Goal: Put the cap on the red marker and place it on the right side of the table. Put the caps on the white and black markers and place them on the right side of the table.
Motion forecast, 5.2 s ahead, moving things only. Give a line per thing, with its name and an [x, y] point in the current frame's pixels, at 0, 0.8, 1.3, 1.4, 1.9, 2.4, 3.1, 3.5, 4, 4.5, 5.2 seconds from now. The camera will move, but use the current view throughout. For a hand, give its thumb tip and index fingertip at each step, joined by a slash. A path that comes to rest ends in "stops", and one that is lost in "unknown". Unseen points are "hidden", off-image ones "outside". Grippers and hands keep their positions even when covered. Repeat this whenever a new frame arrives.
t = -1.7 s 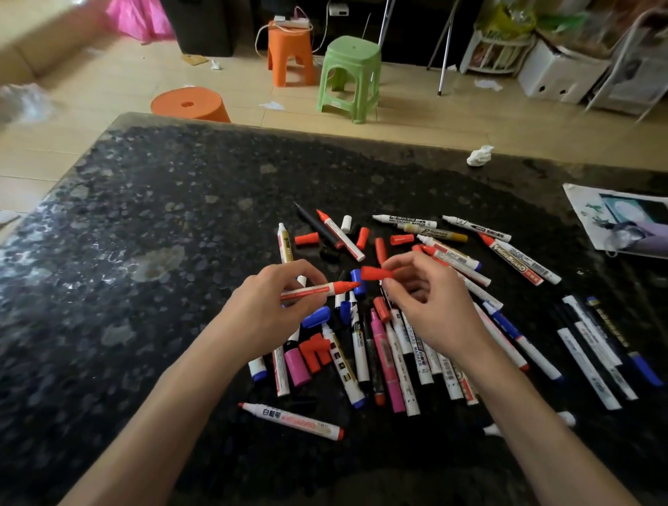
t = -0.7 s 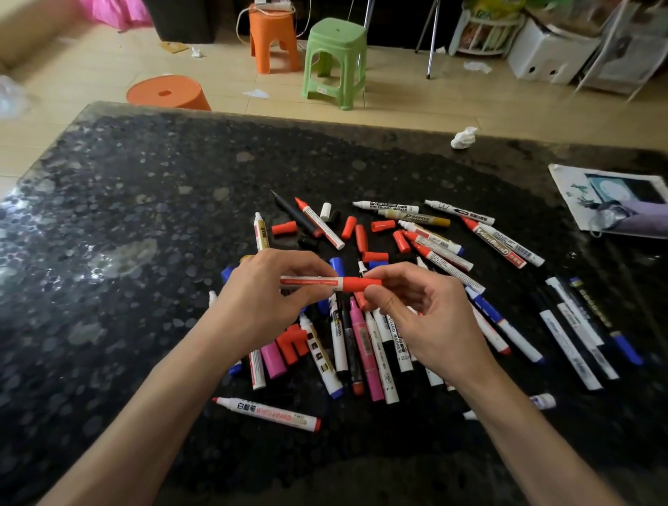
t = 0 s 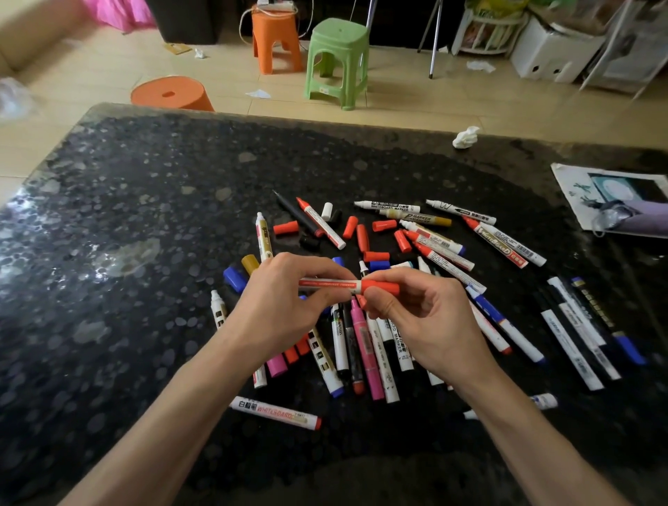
red and white marker: [332, 285] [411, 278] [542, 331] [536, 320] hidden hidden hidden [549, 331] stops
red marker cap: [380, 288] [448, 255] [518, 292] stops
white marker with grey tip and blue end: hidden hidden [459, 323] [459, 323] [459, 323] [459, 323] [460, 325] [387, 273] [334, 272] [322, 275] [356, 288]
white marker cap with blue top: hidden hidden [402, 268] [402, 268] [402, 268] [402, 268] [402, 268] [402, 268] [402, 268] [405, 260] [420, 285]
left hand: [348, 289]/[356, 283] [394, 299]/[391, 279] [386, 272]/[397, 263] [377, 270]/[388, 261] [308, 261]/[325, 253] [325, 263]/[342, 256] [334, 260]/[351, 254] [365, 279]/[372, 287] [336, 270]/[338, 286] [324, 273]/[333, 279] [363, 290]/[376, 284]
right hand: [369, 292]/[362, 280] [432, 263]/[419, 254] [522, 302]/[536, 286] [512, 299]/[524, 281] [502, 288]/[496, 280] [495, 316]/[491, 308] [456, 317]/[470, 326] [389, 303]/[394, 306] [405, 264]/[405, 250] [403, 255]/[408, 250] [424, 286]/[415, 275]

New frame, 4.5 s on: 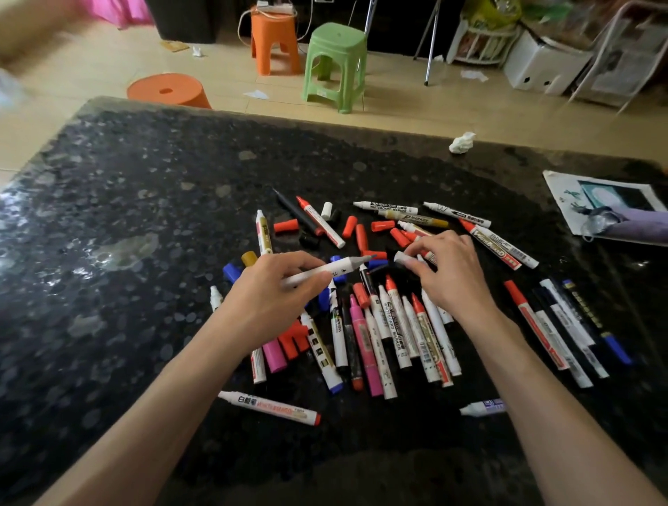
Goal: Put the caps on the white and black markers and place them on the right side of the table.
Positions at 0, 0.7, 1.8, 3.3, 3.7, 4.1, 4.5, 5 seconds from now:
white marker with grey tip and blue end: [324, 271] [361, 286] [429, 320] [542, 331] stops
white marker cap with blue top: [404, 260] [420, 282] hidden [505, 285] stops
white marker with black print: [508, 247] [508, 247] [508, 247] [476, 223] [367, 255] [340, 245] [351, 264] [363, 276]
black marker cap: hidden hidden hidden hidden hidden hidden [416, 245] [435, 271]
left hand: [327, 270]/[335, 276] [365, 287]/[378, 281] [421, 317]/[438, 298] [384, 267]/[405, 247] [380, 248]/[385, 269] [350, 246]/[351, 267] [356, 263]/[365, 255] [370, 279]/[378, 263]
right hand: [402, 255]/[406, 250] [424, 284]/[415, 273] [444, 334]/[444, 320] [488, 242]/[488, 229] [377, 286]/[369, 270] [403, 254]/[399, 232] [417, 251]/[413, 239] [440, 278]/[437, 261]

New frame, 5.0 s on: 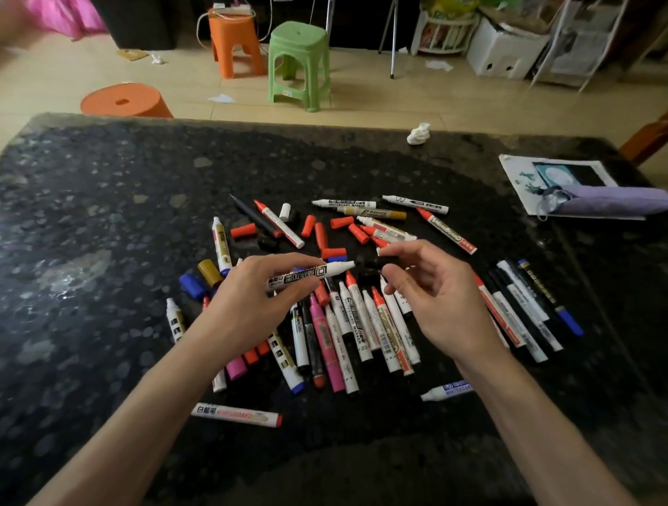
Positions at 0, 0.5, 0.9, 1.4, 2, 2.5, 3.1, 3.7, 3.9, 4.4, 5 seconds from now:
white marker with black print: [311, 274] [318, 281] [319, 284] [322, 291] [332, 296] [480, 291] [503, 328] hidden hidden hidden [485, 313]
black marker cap: [380, 263] [371, 276] [369, 282] [373, 286] [384, 287] [494, 232] [479, 271] hidden hidden hidden [458, 272]
white marker with black and red print: [416, 203] [416, 203] [416, 203] [416, 203] [416, 203] [416, 203] [416, 203] [416, 203] [416, 203] [407, 200] [296, 243]
left hand: [317, 276]/[326, 260] [327, 285]/[338, 268] [322, 287]/[335, 272] [326, 292]/[348, 275] [350, 298]/[354, 299] [380, 296]/[390, 275] [373, 292]/[386, 274] [318, 263]/[335, 253] [309, 255]/[327, 246] [310, 254]/[330, 242] [303, 255]/[306, 240]
right hand: [385, 270]/[381, 253] [375, 281]/[369, 262] [372, 286]/[366, 270] [374, 292]/[367, 273] [365, 295]/[362, 283] [490, 239]/[472, 250] [475, 278]/[490, 266] [460, 264]/[466, 258] [420, 229]/[427, 212] [399, 191]/[401, 188] [306, 236]/[304, 229]

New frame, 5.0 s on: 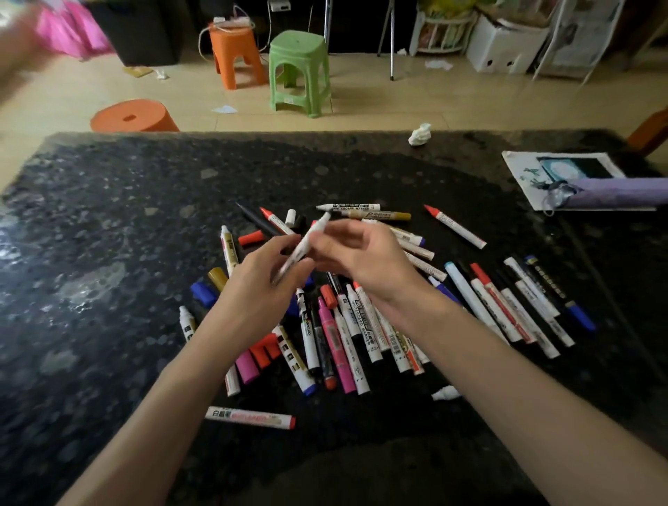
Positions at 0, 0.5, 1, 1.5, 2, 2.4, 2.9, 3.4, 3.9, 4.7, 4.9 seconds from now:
white marker with black and red print: [302, 248] [205, 261] [206, 258] [264, 286] [296, 286] [304, 287] [306, 289] [311, 291] [354, 291] [533, 320] [526, 323]
black marker cap: hidden hidden [339, 268] [329, 284] [351, 280] [353, 284] [350, 287] [347, 290] [402, 264] [502, 278] [497, 278]
left hand: [309, 259]/[312, 245] [210, 273]/[219, 276] [210, 259]/[218, 279] [267, 284]/[284, 278] [298, 289]/[315, 277] [308, 290]/[326, 274] [315, 288]/[332, 272] [322, 282]/[333, 278] [361, 300]/[369, 267] [403, 291]/[418, 261] [403, 292]/[420, 263]
right hand: [311, 241]/[309, 234] [342, 272]/[338, 260] [337, 269]/[336, 257] [339, 287]/[323, 273] [349, 295]/[349, 273] [348, 299]/[350, 273] [347, 300]/[345, 275] [347, 299]/[343, 275] [381, 270]/[375, 267] [494, 289]/[508, 285] [491, 285]/[505, 292]

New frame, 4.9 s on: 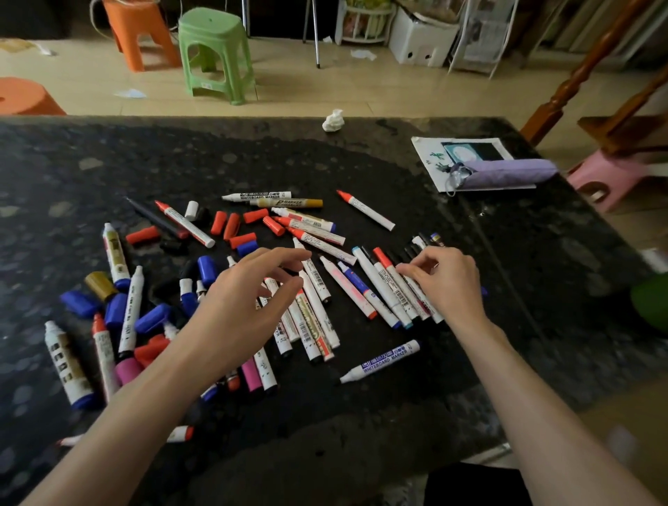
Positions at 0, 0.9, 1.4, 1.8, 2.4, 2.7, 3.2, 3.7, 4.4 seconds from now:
white marker with black print: [396, 290] [396, 290] [395, 297] [266, 292] [211, 315] [183, 327] [195, 315] [259, 254] [91, 288]
black marker cap: [371, 256] [368, 256] [366, 256] [225, 282] [145, 326] [137, 330] [143, 318] [111, 318] [64, 317]
left hand: [297, 279]/[313, 248] [285, 277]/[303, 248] [254, 268]/[275, 242] [232, 290]/[246, 254] [156, 329]/[175, 320] [138, 329]/[160, 308] [152, 321]/[166, 307] [56, 310]/[51, 344] [89, 311]/[76, 340]
right hand: [397, 265]/[409, 270] [374, 265]/[376, 260] [371, 260]/[380, 254] [236, 290]/[238, 283] [153, 335]/[155, 316] [155, 356]/[157, 318] [184, 321]/[182, 309] [270, 260]/[261, 245] [132, 277]/[135, 272]

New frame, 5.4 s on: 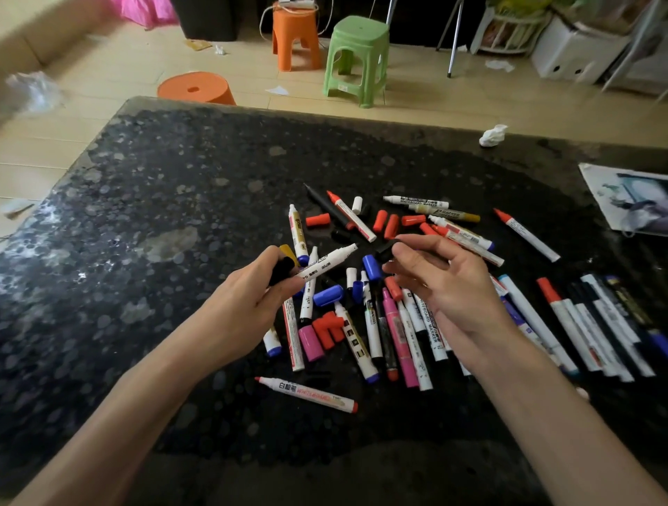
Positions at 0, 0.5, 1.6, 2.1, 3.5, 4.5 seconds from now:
white marker with grey tip and blue end: [541, 328] [541, 328] [541, 328] [541, 328] [546, 293] [550, 285]
white marker cap with blue top: [506, 283] [506, 283] [506, 283] [506, 283] hidden [543, 272]
white marker with black print: [324, 264] [350, 270] [350, 278] [368, 282] hidden hidden
black marker cap: [281, 270] [306, 270] [314, 272] [332, 278] [424, 262] [377, 249]
wide black marker cap: [386, 251] [411, 248] [398, 272] [414, 277] hidden hidden
left hand: [300, 276]/[290, 284] [324, 280]/[312, 286] [335, 283]/[335, 282] [350, 287]/[350, 289] [444, 267]/[439, 273] [387, 254]/[398, 244]
right hand: [398, 254]/[396, 241] [427, 247]/[416, 240] [402, 282]/[396, 254] [389, 285]/[385, 269] [533, 296]/[533, 261] [547, 282]/[564, 253]

